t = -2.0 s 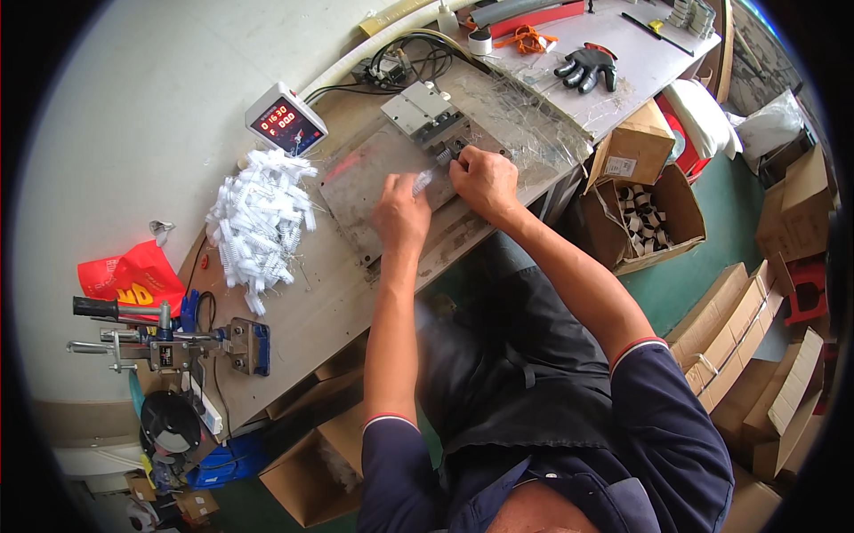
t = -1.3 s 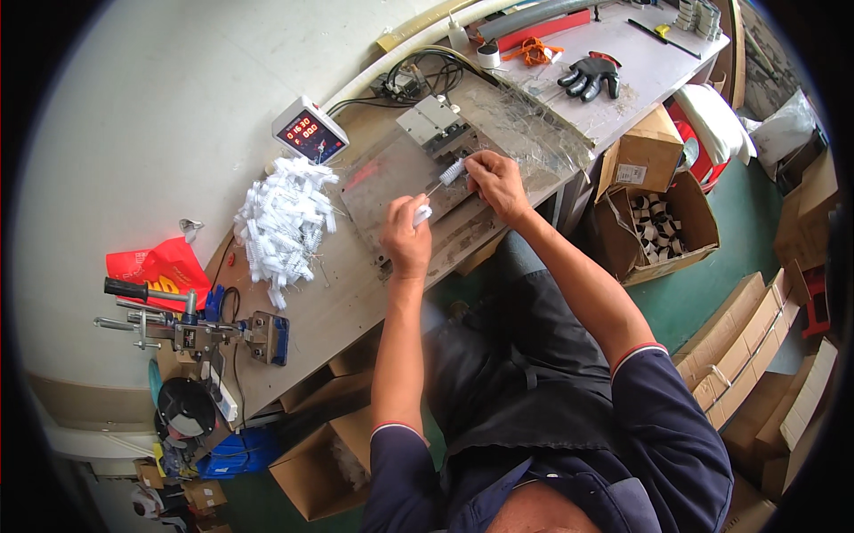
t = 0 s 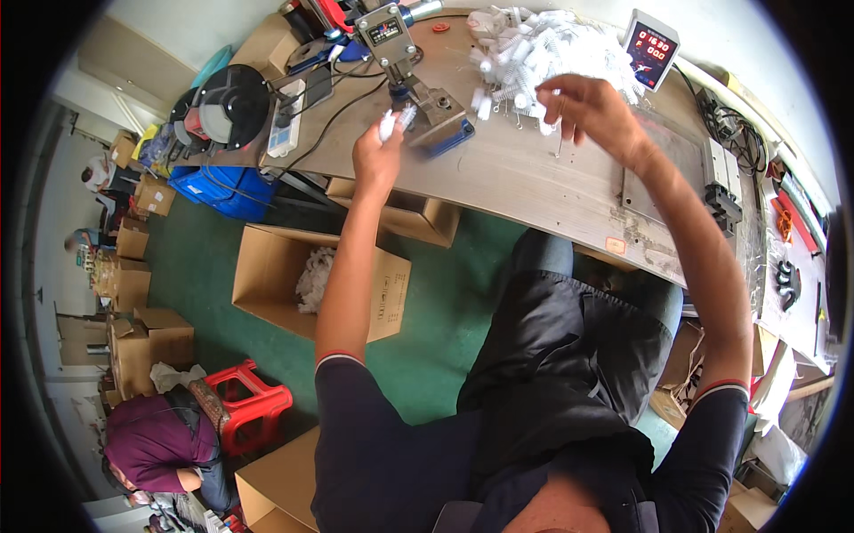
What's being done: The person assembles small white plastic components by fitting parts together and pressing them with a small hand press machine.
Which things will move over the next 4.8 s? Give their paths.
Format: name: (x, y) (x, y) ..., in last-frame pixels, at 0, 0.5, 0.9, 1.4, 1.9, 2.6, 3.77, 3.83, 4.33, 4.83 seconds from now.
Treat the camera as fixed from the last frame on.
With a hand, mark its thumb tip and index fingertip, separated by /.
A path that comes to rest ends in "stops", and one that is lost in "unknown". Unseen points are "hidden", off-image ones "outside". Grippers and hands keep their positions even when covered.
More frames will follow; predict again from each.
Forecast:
white bristle brush with wire stem: (387, 125) (406, 112) (409, 121) (408, 119) (403, 117) (411, 110) (315, 264) hidden hidden hidden
white bristle brush with wire stem: (406, 117) (416, 106) (417, 112) (416, 112) (413, 111) (418, 104) (317, 258) hidden hidden hidden
hand press lever with black grip: hidden hidden hidden (481, 53) (488, 74) (487, 88) outside outside outside outside
left hand: (401, 124)/(402, 118) (413, 113)/(415, 101) (407, 123)/(416, 105) (406, 122)/(413, 107) (406, 119)/(408, 108) (420, 112)/(416, 105) (319, 269)/(305, 266) (317, 280)/(299, 276) (439, 341)/(435, 330) (476, 338)/(473, 332)
right hand: (544, 97)/(541, 95) outside unknown

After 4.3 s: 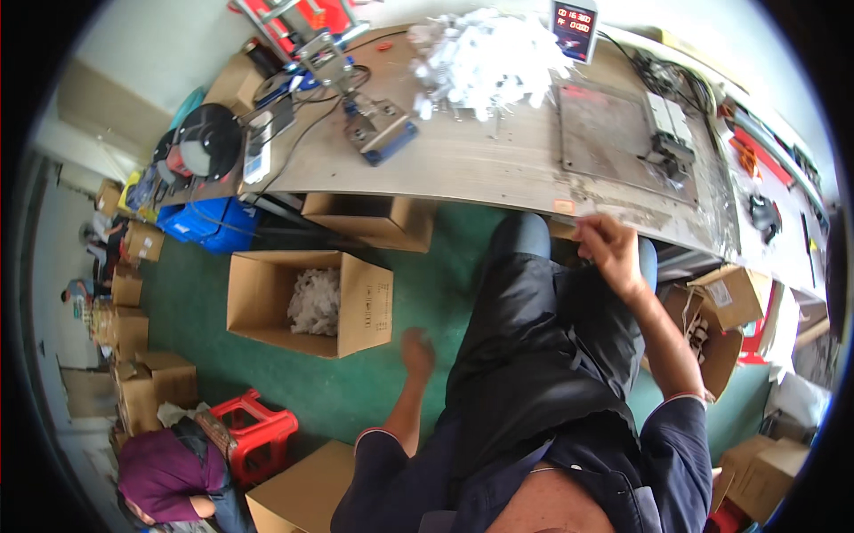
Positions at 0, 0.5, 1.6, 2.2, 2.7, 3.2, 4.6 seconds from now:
white bristle brush with wire stem: hidden hidden hidden (437, 106) (437, 106) (435, 100) (567, 243)
left hand: (428, 340)/(423, 329) (465, 334)/(462, 328) (405, 379)/(406, 375) (442, 295)/(441, 294) (445, 151)/(443, 143) (431, 119)/(425, 114) (539, 230)/(545, 225)
right hand: (585, 229)/(578, 223) (641, 288)/(641, 285) (615, 306)/(607, 292) (613, 279)/(618, 277) (623, 271)/(625, 269) (627, 276)/(629, 275) (615, 242)/(619, 236)

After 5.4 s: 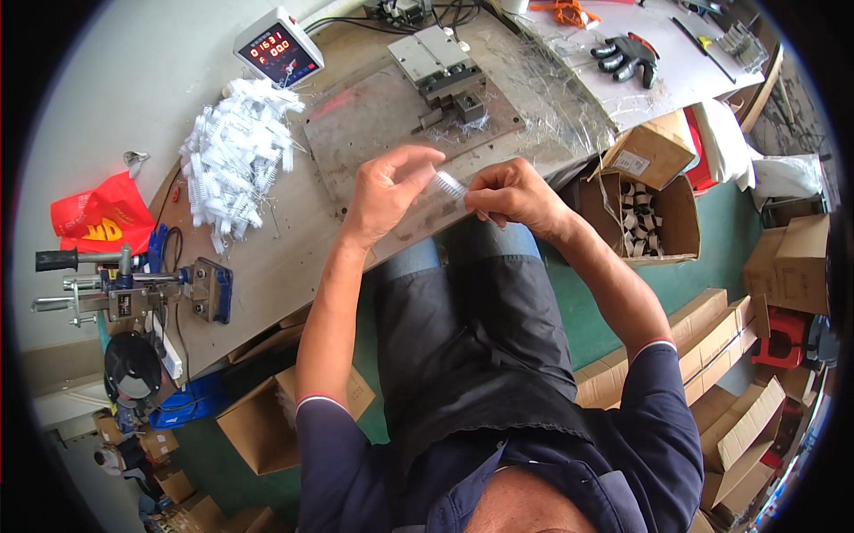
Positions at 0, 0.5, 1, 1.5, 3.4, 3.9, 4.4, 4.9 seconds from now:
white bristle brush with wire stem: (450, 184) (462, 123) (460, 114) (471, 106) (439, 121) (444, 125) (446, 142) (301, 144)
left hand: (428, 168)/(437, 159) (380, 115)/(384, 112) (389, 114)/(391, 109) (387, 114)/(388, 110) (398, 137)/(394, 132) (410, 136)/(409, 132) (441, 143)/(442, 133) (298, 154)/(303, 142)
right hand: (473, 201)/(475, 210) (478, 141)/(484, 146) (480, 128)/(484, 133) (477, 123)/(482, 125) (452, 124)/(452, 114) (466, 117)/(464, 110) (461, 120)/(461, 125) (438, 128)/(438, 130)

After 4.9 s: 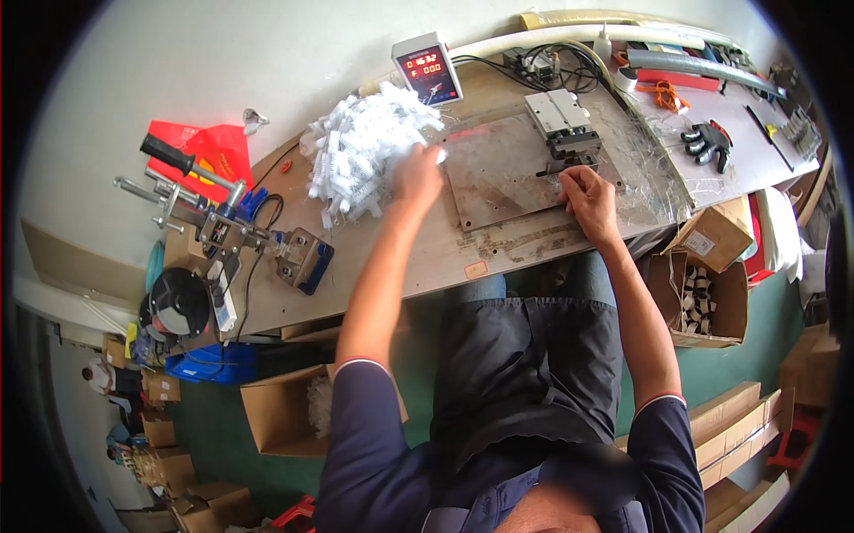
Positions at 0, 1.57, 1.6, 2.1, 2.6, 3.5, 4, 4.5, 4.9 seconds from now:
white bristle brush with wire stem: (439, 156) hidden hidden hidden (506, 196) (557, 228) (554, 224) (543, 202) (540, 198)
white bristle brush with wire stem: hidden hidden hidden hidden (520, 167) (556, 176) (569, 174) (580, 170) (580, 170)
left hand: (431, 164)/(437, 155) (380, 141)/(375, 140) (376, 142)/(372, 141) (384, 141)/(380, 141) (526, 197)/(533, 181) (555, 213)/(573, 207) (547, 207)/(568, 199) (547, 192)/(557, 183) (544, 188)/(552, 179)
right hand: (560, 176)/(558, 178) (531, 178)/(538, 174) (531, 178)/(537, 174) (529, 178)/(536, 175) (540, 178)/(541, 181) (566, 193)/(561, 196) (573, 197)/(572, 196) (587, 188)/(590, 185) (589, 187)/(592, 184)

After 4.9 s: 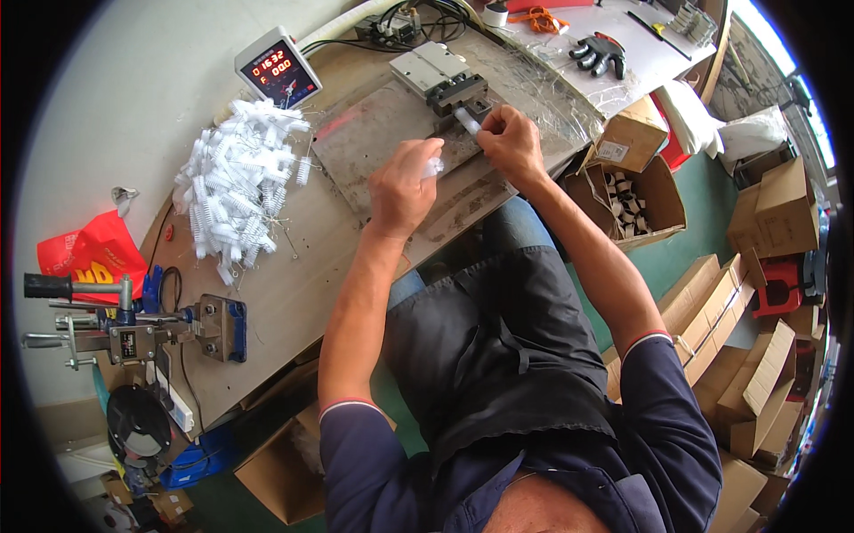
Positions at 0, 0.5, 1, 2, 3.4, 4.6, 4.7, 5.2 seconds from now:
white bristle brush with wire stem: (434, 167) (418, 160) (417, 152) (406, 149) (433, 147) (443, 154) (448, 154) (471, 159)
white bristle brush with wire stem: (467, 120) (459, 118) (457, 120) (453, 126) (444, 138) (451, 143) (455, 144) (466, 139)
left hand: (435, 154)/(441, 141) (416, 149)/(422, 135) (419, 148)/(421, 132) (422, 144)/(426, 139) (453, 142)/(450, 141) (448, 150)/(450, 137) (447, 151)/(453, 136) (454, 152)/(465, 137)
right hand: (482, 135)/(484, 131) (478, 130)/(481, 128) (477, 128)/(484, 129) (477, 124)/(471, 118) (462, 134)/(461, 146) (461, 141)/(458, 143) (461, 141)/(458, 142) (468, 141)/(464, 139)

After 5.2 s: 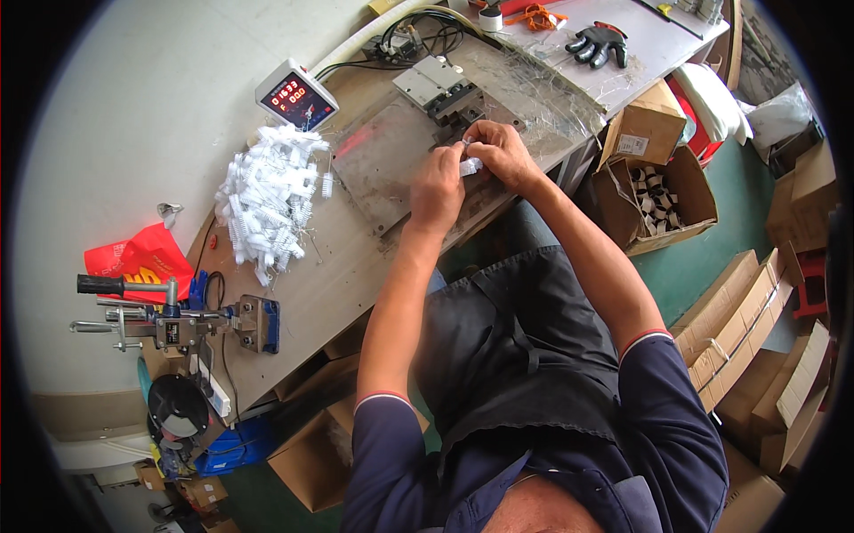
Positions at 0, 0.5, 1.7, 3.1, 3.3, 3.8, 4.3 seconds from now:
white bristle brush with wire stem: (470, 167) (443, 154) (318, 176) (362, 176) (359, 178) (354, 179) (362, 179)
white bristle brush with wire stem: (464, 148) (442, 138) (314, 171) (360, 167) (359, 170) (354, 170) (362, 171)
white bristle brush with wire stem: hidden hidden hidden hidden hidden (385, 180) (477, 138)
white bristle brush with wire stem: hidden hidden (332, 169) (348, 170) (352, 164) (351, 155) (351, 155)
left hand: (454, 161)/(461, 146) (441, 155)/(436, 141) (323, 177)/(313, 174) (365, 171)/(360, 165) (365, 173)/(359, 169) stops
right hand: (466, 149)/(465, 147) (473, 153)/(463, 148) (481, 127)/(475, 124) (389, 185)/(388, 176) (383, 198)/(385, 186) (404, 184)/(405, 177) (489, 153)/(495, 154)

